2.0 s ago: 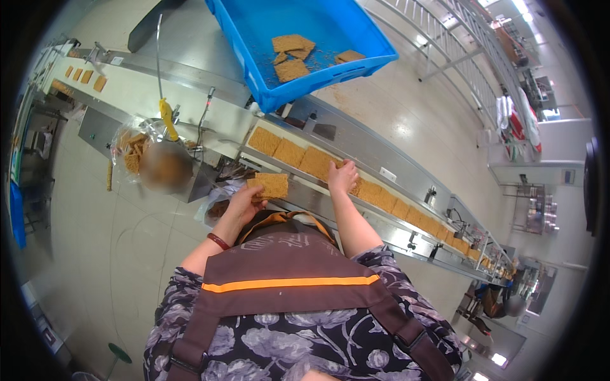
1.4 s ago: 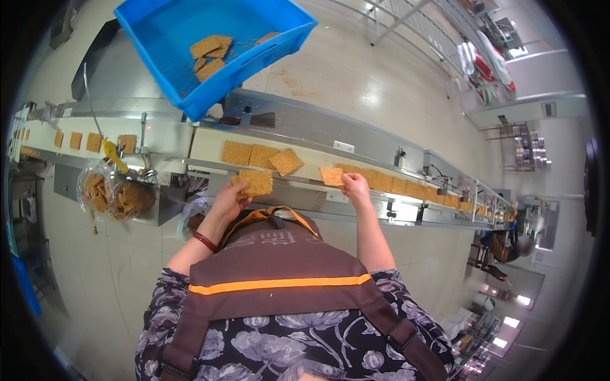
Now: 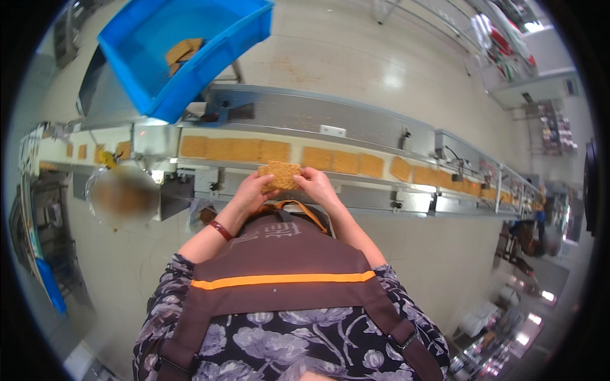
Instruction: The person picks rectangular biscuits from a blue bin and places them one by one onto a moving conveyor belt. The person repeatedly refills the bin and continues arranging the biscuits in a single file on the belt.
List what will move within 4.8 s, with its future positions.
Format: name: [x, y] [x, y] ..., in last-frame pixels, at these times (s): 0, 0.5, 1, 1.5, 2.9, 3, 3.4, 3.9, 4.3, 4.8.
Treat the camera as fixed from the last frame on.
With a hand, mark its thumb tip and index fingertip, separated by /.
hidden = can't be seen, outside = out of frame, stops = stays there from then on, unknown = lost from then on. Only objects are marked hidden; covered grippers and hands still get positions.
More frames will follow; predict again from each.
rectangular biscuit: [271, 177] [246, 177] [213, 169] [182, 151] hidden hidden hidden hidden hidden hidden
rectangular biscuit: [285, 175] [279, 158] [269, 151] [272, 152] [238, 148] [253, 146] [285, 156] [263, 150] [294, 156] [270, 154]
left hand: [270, 172]/[273, 171] [236, 177]/[241, 173] [206, 179]/[209, 173] [178, 156]/[171, 145] [193, 154]/[190, 145] [195, 154]/[191, 145] [209, 158]/[207, 148] [239, 172]/[238, 155] [260, 173]/[260, 158] [208, 159]/[203, 148]
right hand: [295, 177]/[297, 177] [292, 159]/[292, 161] [281, 149]/[282, 151] [286, 153]/[287, 155] [244, 138]/[253, 135] [264, 138]/[271, 139] [289, 156]/[297, 156] [268, 142]/[275, 137] [313, 165]/[316, 163] [287, 158]/[290, 154]

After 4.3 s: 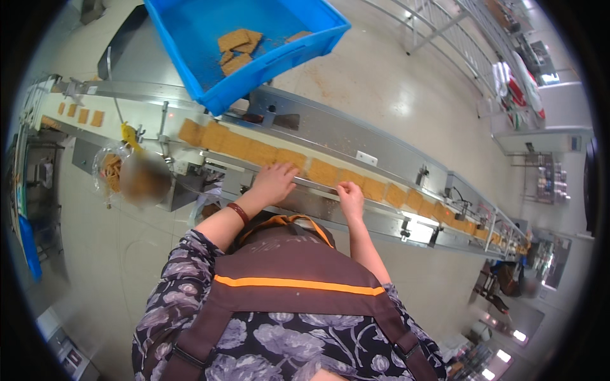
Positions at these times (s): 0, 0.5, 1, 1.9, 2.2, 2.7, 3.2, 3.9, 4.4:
rectangular biscuit: [324, 173] [304, 167] [294, 160] [327, 176] [322, 173] [340, 175] hidden hidden hidden
stack of biscuits: [238, 50] [238, 50] [238, 50] [238, 50] [238, 50] [248, 60] [260, 59] [218, 25] [204, 54]
small bunch of biscuits: [298, 37] [298, 37] [298, 37] [298, 37] [298, 37] [298, 37] [298, 37] [311, 50] [276, 51]
left hand: [293, 185]/[295, 170] [241, 159]/[237, 147] [271, 177]/[271, 158] [303, 196]/[311, 183] [278, 166]/[287, 150] [237, 37]/[255, 24] [261, 47]/[258, 42] [202, 21]/[200, 17] [190, 58]/[176, 53]
right hand: [340, 186]/[343, 184] [320, 175]/[323, 172] [306, 155]/[313, 154] [347, 188]/[350, 181] [341, 184]/[344, 182] [347, 188]/[349, 187] [358, 154]/[360, 155] [309, 48]/[325, 46] [272, 51]/[280, 43]

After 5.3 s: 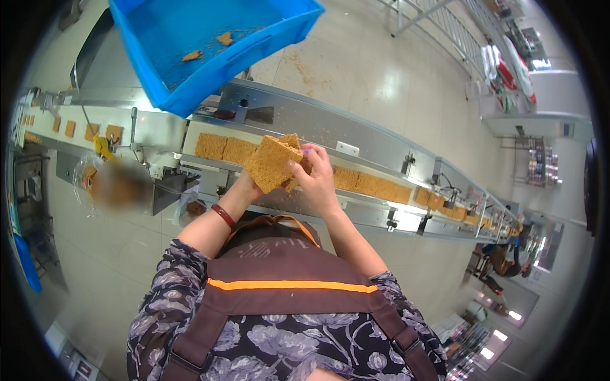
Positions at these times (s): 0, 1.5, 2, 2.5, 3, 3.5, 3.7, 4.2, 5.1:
stack of biscuits: [274, 162] [291, 171] [261, 167] [251, 176] [203, 181] [227, 180] [236, 185] [234, 182] [239, 181]
rectangular biscuit: [270, 167] [281, 178] [250, 178] [243, 186] [247, 152] hidden hidden hidden hidden
rectangular biscuit: hidden hidden hidden hidden [205, 180] [226, 177] [249, 168] [268, 151] hidden
left hand: [267, 145]/[286, 144] [282, 157]/[296, 156] [252, 157]/[266, 153] [238, 169]/[242, 162] [187, 179]/[191, 174] [210, 172]/[217, 167] [220, 174]/[226, 168] stops
right hand: [292, 163]/[300, 154] [317, 183]/[335, 164] [271, 193]/[263, 174] [263, 194]/[259, 181] [259, 150]/[260, 145] [248, 180]/[239, 173] [262, 178]/[265, 169] [280, 156]/[285, 160] [291, 178]/[301, 166]

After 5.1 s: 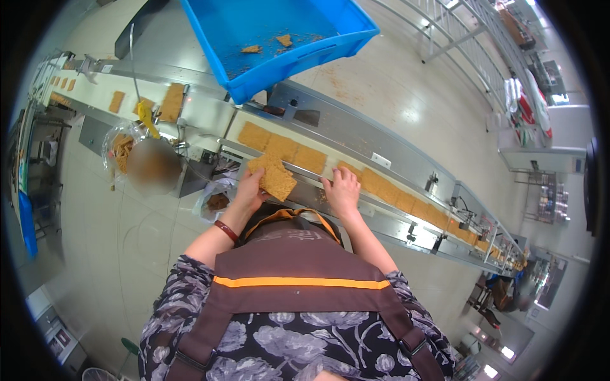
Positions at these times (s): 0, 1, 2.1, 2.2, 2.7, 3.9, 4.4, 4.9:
stack of biscuits: [274, 177] [240, 193] [266, 181] [275, 181] [303, 182] [325, 183] [291, 172] [256, 173]
rectangular biscuit: hidden [215, 107] [323, 161] [333, 167] [383, 190] hidden hidden hidden
rectangular biscuit: [278, 183] [248, 201] [270, 192] [279, 189] [306, 191] [329, 192] [333, 180] [279, 143]
left hand: [262, 169]/[264, 164] [229, 189]/[230, 182] [257, 172]/[259, 166] [267, 171]/[269, 165] [297, 173]/[296, 166] [321, 178]/[316, 170] [287, 176]/[282, 167] [247, 176]/[250, 174]
right hand: [325, 180]/[335, 170] [223, 115]/[223, 99] [321, 159]/[337, 155] [335, 163]/[347, 160] [352, 182]/[363, 176] [361, 201]/[364, 194] [345, 183]/[343, 181] [289, 146]/[292, 145]

